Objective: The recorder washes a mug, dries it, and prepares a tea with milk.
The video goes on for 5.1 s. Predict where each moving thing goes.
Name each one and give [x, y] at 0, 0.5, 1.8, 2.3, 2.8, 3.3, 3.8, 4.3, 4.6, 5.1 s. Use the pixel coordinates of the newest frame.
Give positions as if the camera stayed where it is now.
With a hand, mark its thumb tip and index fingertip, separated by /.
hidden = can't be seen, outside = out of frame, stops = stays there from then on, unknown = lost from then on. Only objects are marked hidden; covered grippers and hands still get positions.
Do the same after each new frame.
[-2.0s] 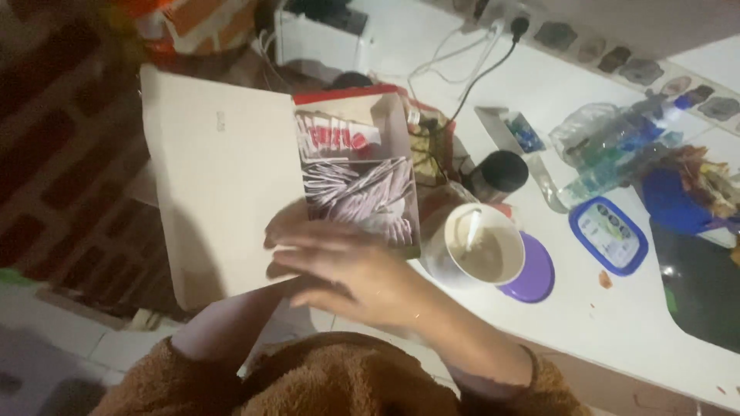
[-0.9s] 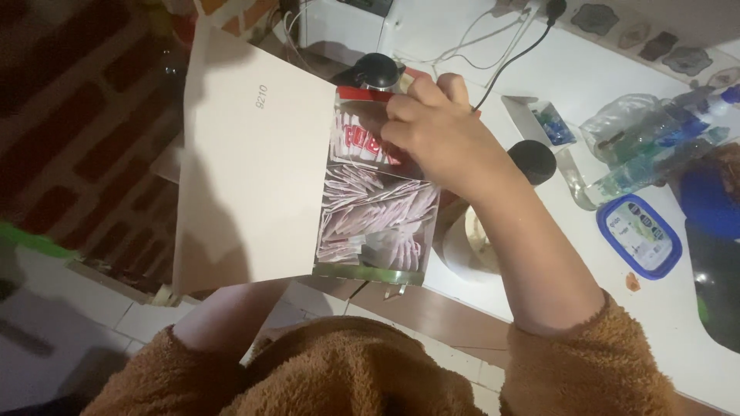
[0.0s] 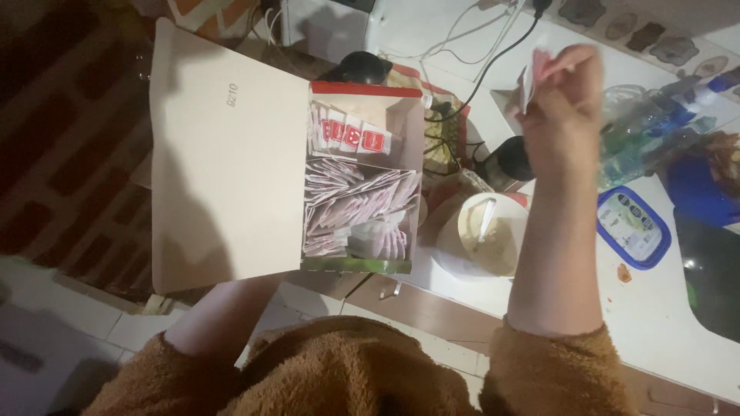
red tea box: [338, 178] [344, 182] [316, 143] [338, 97] [396, 39] outside hidden hidden hidden hidden
tea bag with red tag: [531, 81] [444, 145] [489, 151] [385, 229] [436, 216] [614, 101] hidden hidden hidden outside
left hand: [293, 274]/[303, 265] [299, 266]/[308, 258] [255, 162]/[283, 153] [256, 117]/[311, 98] [269, 95]/[336, 65] [263, 87]/[359, 40] [284, 88]/[347, 77] [263, 89]/[318, 74] [249, 70]/[307, 60] [322, 82]/[358, 59]
right hand: [538, 77]/[557, 73] [416, 150]/[428, 139] [507, 134]/[522, 112] [378, 218]/[400, 148] [445, 182]/[518, 124] [642, 42]/outside unknown

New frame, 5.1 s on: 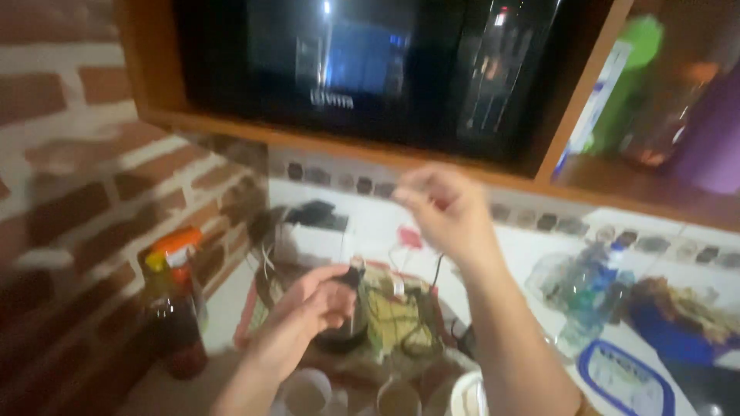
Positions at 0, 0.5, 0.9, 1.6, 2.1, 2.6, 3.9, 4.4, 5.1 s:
tea bag with red tag: [409, 240] [382, 321] [366, 313] [353, 354] [301, 368] [307, 374] hidden hidden hidden
tea bag with red tag: [452, 155] [425, 267] [408, 337] [414, 371] [413, 374] [419, 381] [392, 364] [389, 361] hidden
left hand: [318, 295]/[341, 273] [390, 324]/[384, 300] [360, 315]/[361, 305] [324, 319]/[323, 309] [314, 315]/[315, 307] [304, 323]/[306, 312] [381, 372]/[380, 359] [382, 362]/[378, 351] [392, 369]/[386, 362]
right hand: [400, 188]/[405, 177] [393, 291]/[394, 291] [412, 330]/[411, 322] [418, 357]/[423, 347] [416, 362]/[420, 353] [423, 367]/[428, 360] [406, 346]/[411, 342] [449, 335]/[453, 334] [412, 340]/[414, 328]

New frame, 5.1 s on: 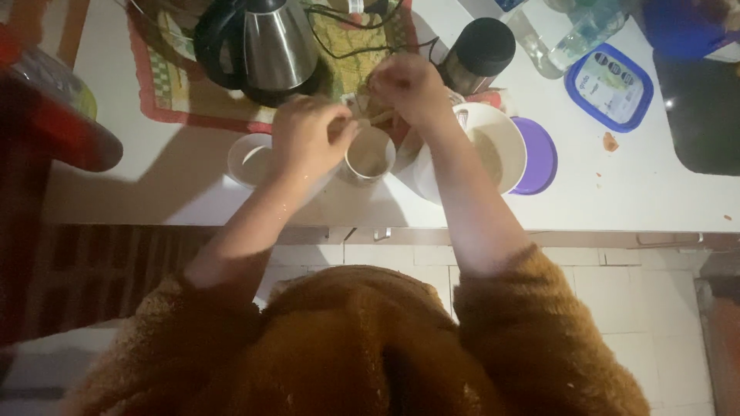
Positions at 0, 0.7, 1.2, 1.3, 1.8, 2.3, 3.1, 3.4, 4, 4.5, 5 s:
white plastic tub: [480, 153] [480, 153] [488, 168] [494, 183] [375, 256] [318, 230] [310, 224] [311, 225] [317, 210] [326, 210] [322, 216]
metal spoon: hidden [453, 146] [453, 146] [450, 154] [333, 234] [341, 213] [336, 177] [356, 193] [364, 183] [375, 182] [413, 142]
left hand: [355, 130]/[346, 122] [373, 129]/[375, 119] [391, 186]/[392, 192] [381, 194]/[387, 205] [272, 252]/[325, 221] [221, 241]/[278, 205] [213, 231]/[270, 197] [223, 236]/[273, 201] [235, 227]/[282, 195] [246, 226]/[292, 194] [241, 230]/[291, 193]
right hand: [377, 87]/[379, 70] [510, 122]/[522, 111] [515, 157]/[511, 175] [519, 159]/[516, 177] [416, 209]/[425, 182] [377, 206]/[375, 195] [391, 156]/[389, 154] [374, 165]/[371, 164] [409, 151]/[403, 152] [419, 153]/[414, 153] [456, 130]/[454, 129]

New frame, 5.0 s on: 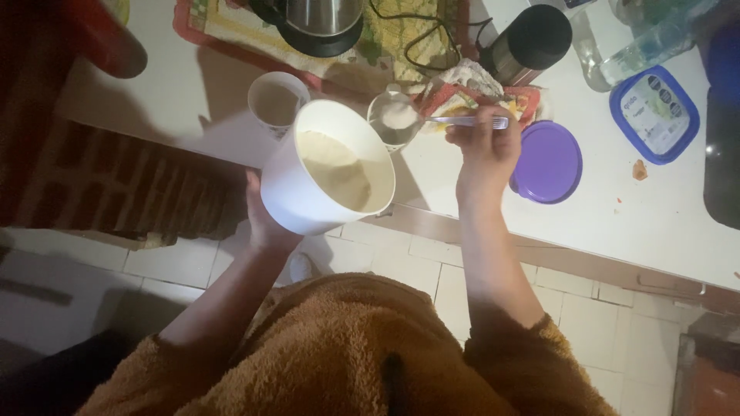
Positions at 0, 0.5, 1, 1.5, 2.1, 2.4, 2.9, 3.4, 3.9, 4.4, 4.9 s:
white plastic tub: [328, 168] [327, 172] [335, 178] [331, 174] [262, 183] [239, 181] [287, 178] [294, 185] [281, 179] [236, 186] [271, 184]
metal spoon: [437, 119] [422, 137] [388, 178] [395, 165] [342, 94] [309, 88] [344, 142] [342, 145] [337, 142] [330, 92] [341, 146]
left hand: [244, 164]/[303, 141] [244, 172]/[301, 152] [254, 166]/[307, 152] [250, 169]/[304, 152] [180, 197]/[231, 168] [158, 197]/[213, 164] [203, 183]/[256, 161] [212, 185]/[266, 164] [195, 185]/[247, 162] [146, 201]/[203, 163] [185, 192]/[243, 167]
right hand: [484, 112]/[482, 112] [491, 131]/[489, 128] [429, 153]/[424, 153] [447, 141]/[442, 143] [397, 74]/[390, 77] [321, 99]/[318, 94] [386, 114]/[376, 120] [374, 120]/[363, 126] [386, 109]/[372, 114] [374, 93]/[363, 95] [408, 111]/[397, 115]

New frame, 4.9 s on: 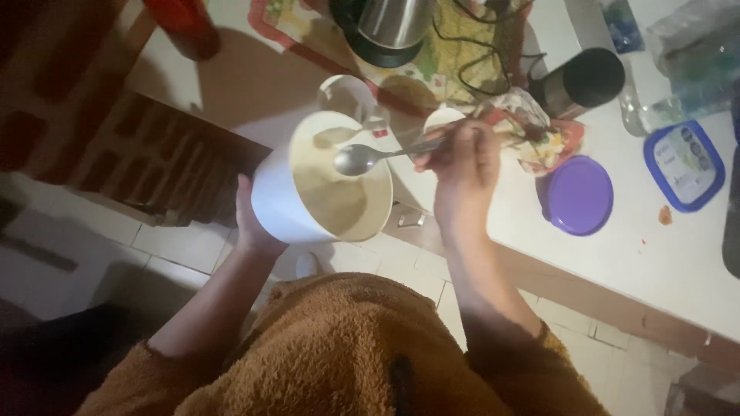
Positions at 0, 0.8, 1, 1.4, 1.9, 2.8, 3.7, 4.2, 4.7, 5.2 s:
white plastic tub: [323, 179] [390, 204] [402, 201] [406, 202] [426, 225] [513, 265] [599, 228] stops
metal spoon: [393, 153] [432, 184] [456, 173] [484, 150] [441, 202] [470, 214] [534, 188] [534, 188] hidden hidden
round purple lid: [579, 196] [579, 196] [579, 196] [579, 196] [579, 196] [579, 196] [576, 197] [604, 176] [505, 172] [517, 186]
left hand: [239, 175]/[293, 159] [294, 176]/[341, 165] [304, 174]/[354, 165] [308, 174]/[356, 166] [323, 184]/[371, 176] [402, 199]/[442, 194] [491, 220]/[481, 186] [482, 198]/[469, 165] [469, 183]/[460, 155] [526, 199]/[528, 135]
right hand: [474, 129]/[462, 132] [496, 170]/[482, 172] [529, 172]/[516, 171] [535, 170]/[529, 164] [517, 187]/[505, 185] [535, 221]/[527, 227] [538, 214]/[545, 211] [650, 194]/[645, 194] [552, 168]/[561, 141] [498, 184]/[515, 141]

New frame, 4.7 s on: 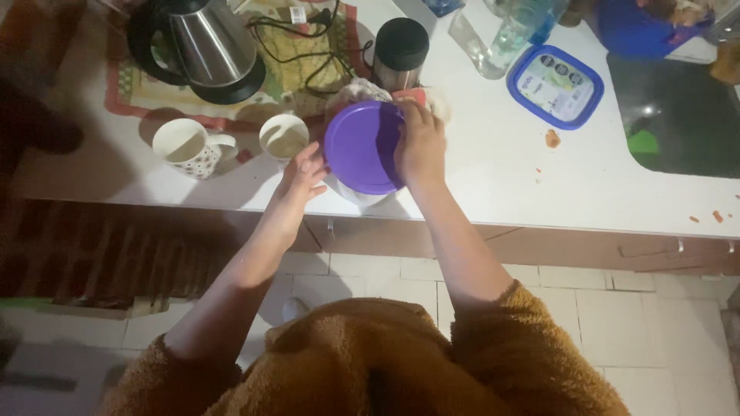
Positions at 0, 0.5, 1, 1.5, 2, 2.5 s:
white plastic tub: [365, 168] [365, 168] [365, 168] [376, 151] [511, 92] hidden
round purple lid: [368, 147] [376, 154] [368, 154] [373, 138] [432, 54] hidden
left hand: [311, 164]/[314, 145] [386, 162]/[360, 106] [371, 159]/[351, 104] [367, 195]/[339, 149] [398, 155]/[337, 29] unknown
right hand: [405, 127]/[398, 102] [361, 159]/[360, 116] [360, 159]/[375, 115] [367, 197]/[421, 133] [408, 161]/[517, 69] unknown

